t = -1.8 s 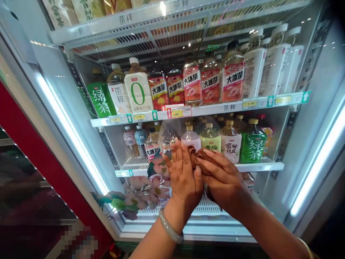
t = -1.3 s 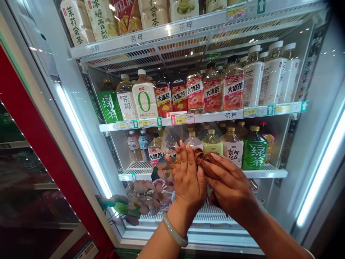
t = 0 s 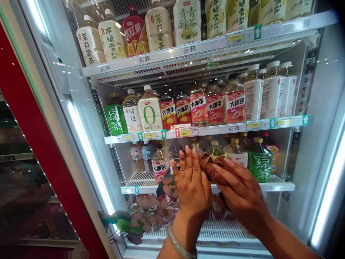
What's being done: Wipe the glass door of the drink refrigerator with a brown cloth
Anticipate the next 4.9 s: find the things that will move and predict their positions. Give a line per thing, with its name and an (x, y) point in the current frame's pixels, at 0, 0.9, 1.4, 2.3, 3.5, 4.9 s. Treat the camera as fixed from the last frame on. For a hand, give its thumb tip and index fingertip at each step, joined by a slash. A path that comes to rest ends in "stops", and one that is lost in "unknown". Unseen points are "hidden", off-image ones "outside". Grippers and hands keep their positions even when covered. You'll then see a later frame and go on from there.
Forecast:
brown cloth: (211, 165) (212, 161) (213, 159) (212, 151) (238, 139) (273, 149)
left hand: (199, 173)/(195, 151) (199, 169)/(196, 147) (198, 163)/(196, 141) (198, 159)/(197, 136) (204, 158)/(202, 134) (246, 167)/(247, 140)
right hand: (220, 179)/(210, 169) (221, 174)/(211, 164) (220, 174)/(210, 164) (218, 167)/(207, 157) (234, 154)/(229, 136) (271, 162)/(270, 144)

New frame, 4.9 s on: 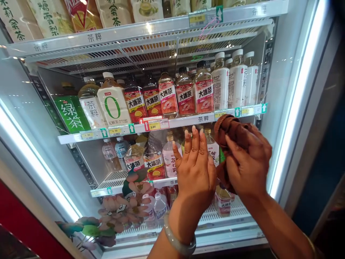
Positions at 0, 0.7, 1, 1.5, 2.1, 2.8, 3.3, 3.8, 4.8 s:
brown cloth: (229, 138) (225, 134) (259, 134) (266, 134) (273, 133) (247, 155) (260, 151) (261, 155) (243, 168)
left hand: (206, 157)/(203, 131) (213, 160)/(212, 133) (223, 163)/(224, 136) (225, 162)/(225, 136) (224, 162)/(226, 137) (236, 164)/(238, 139) (250, 163)/(252, 138) (255, 176)/(262, 152) (236, 186)/(242, 163)
right hand: (229, 150)/(225, 133) (221, 156)/(215, 143) (246, 148)/(244, 133) unknown

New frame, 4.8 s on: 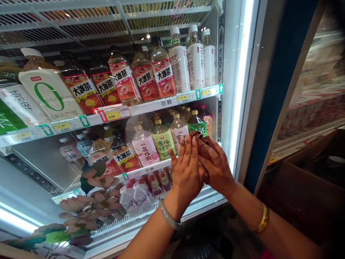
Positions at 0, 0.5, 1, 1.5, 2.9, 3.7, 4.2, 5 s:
brown cloth: (201, 145) (195, 151) (192, 151) (196, 155) (177, 148) (180, 146) (171, 153) (150, 168)
left hand: (195, 162)/(194, 140) (189, 168)/(186, 146) (188, 167)/(183, 147) (189, 168)/(184, 147) (175, 171)/(166, 152) (157, 181)/(149, 162) (153, 187)/(143, 169) (141, 193)/(125, 179)
right hand: (203, 159)/(196, 150) (197, 164)/(188, 158) (196, 164)/(187, 158) (195, 166)/(187, 161) (182, 163)/(173, 152) (181, 161)/(170, 154) (171, 169)/(162, 159) (154, 180)/(142, 172)

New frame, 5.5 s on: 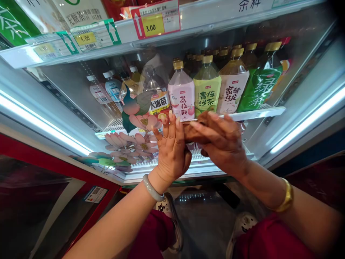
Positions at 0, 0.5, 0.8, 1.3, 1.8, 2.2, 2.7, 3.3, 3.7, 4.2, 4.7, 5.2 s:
brown cloth: (197, 131) (220, 121) (222, 144) (230, 137) (240, 138) (244, 137) (255, 133) (275, 124) (279, 127) (325, 111) (306, 117) (306, 132)
left hand: (186, 146)/(180, 121) (198, 149)/(199, 126) (225, 161)/(218, 130) (234, 156)/(225, 123) (233, 148)/(237, 123) (238, 147)/(246, 122) (248, 148)/(258, 122) (256, 146)/(268, 119) (260, 145)/(273, 119) (261, 147)/(274, 120) (259, 144)/(264, 116) (267, 150)/(282, 122)
right hand: (198, 142)/(187, 134) (219, 137)/(219, 122) (219, 151)/(210, 144) (229, 145)/(225, 138) (238, 145)/(235, 139) (241, 146)/(236, 143) (252, 141)/(248, 139) (275, 131)/(276, 126) (278, 133)/(274, 128) (310, 122)/(326, 107) (277, 135)/(301, 112) (293, 134)/(341, 115)

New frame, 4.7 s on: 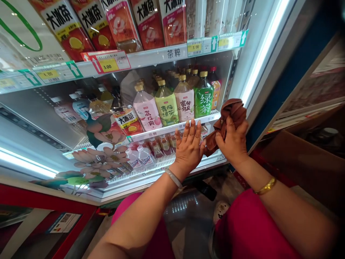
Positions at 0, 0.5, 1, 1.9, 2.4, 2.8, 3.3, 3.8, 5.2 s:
brown cloth: (227, 120) (232, 130) (239, 126) (219, 136) (214, 141) (235, 128) (223, 130) (221, 131) (200, 136)
left hand: (203, 142)/(199, 123) (208, 146)/(208, 126) (202, 148)/(204, 126) (219, 155)/(212, 126) (213, 145)/(207, 134) (209, 143)/(206, 129) (200, 147)/(202, 124) (196, 146)/(200, 124) (191, 147)/(189, 128)
right hand: (216, 134)/(224, 117) (226, 131)/(246, 116) (230, 129)/(238, 121) (213, 139)/(221, 121) (204, 155)/(214, 123) (231, 135)/(239, 116) (222, 135)/(224, 119) (223, 135)/(221, 122) (202, 140)/(197, 130)

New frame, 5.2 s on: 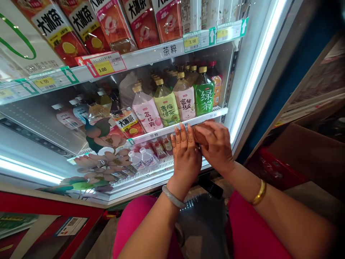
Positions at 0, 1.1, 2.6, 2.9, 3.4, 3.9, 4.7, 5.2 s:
brown cloth: (203, 135) (191, 141) (168, 152) (165, 143) (161, 143) (168, 142) (171, 152) (180, 154)
left hand: (194, 147)/(191, 128) (178, 151)/(170, 132) (158, 158)/(148, 140) (152, 157)/(139, 141) (151, 160)/(140, 142) (153, 160)/(142, 145) (161, 164)/(151, 149) (170, 166)/(162, 151)
right hand: (205, 139)/(199, 128) (196, 142)/(188, 132) (171, 152)/(162, 148) (164, 149)/(158, 140) (164, 148)/(156, 141) (168, 150)/(162, 146) (173, 157)/(166, 156) (180, 159)/(174, 157)

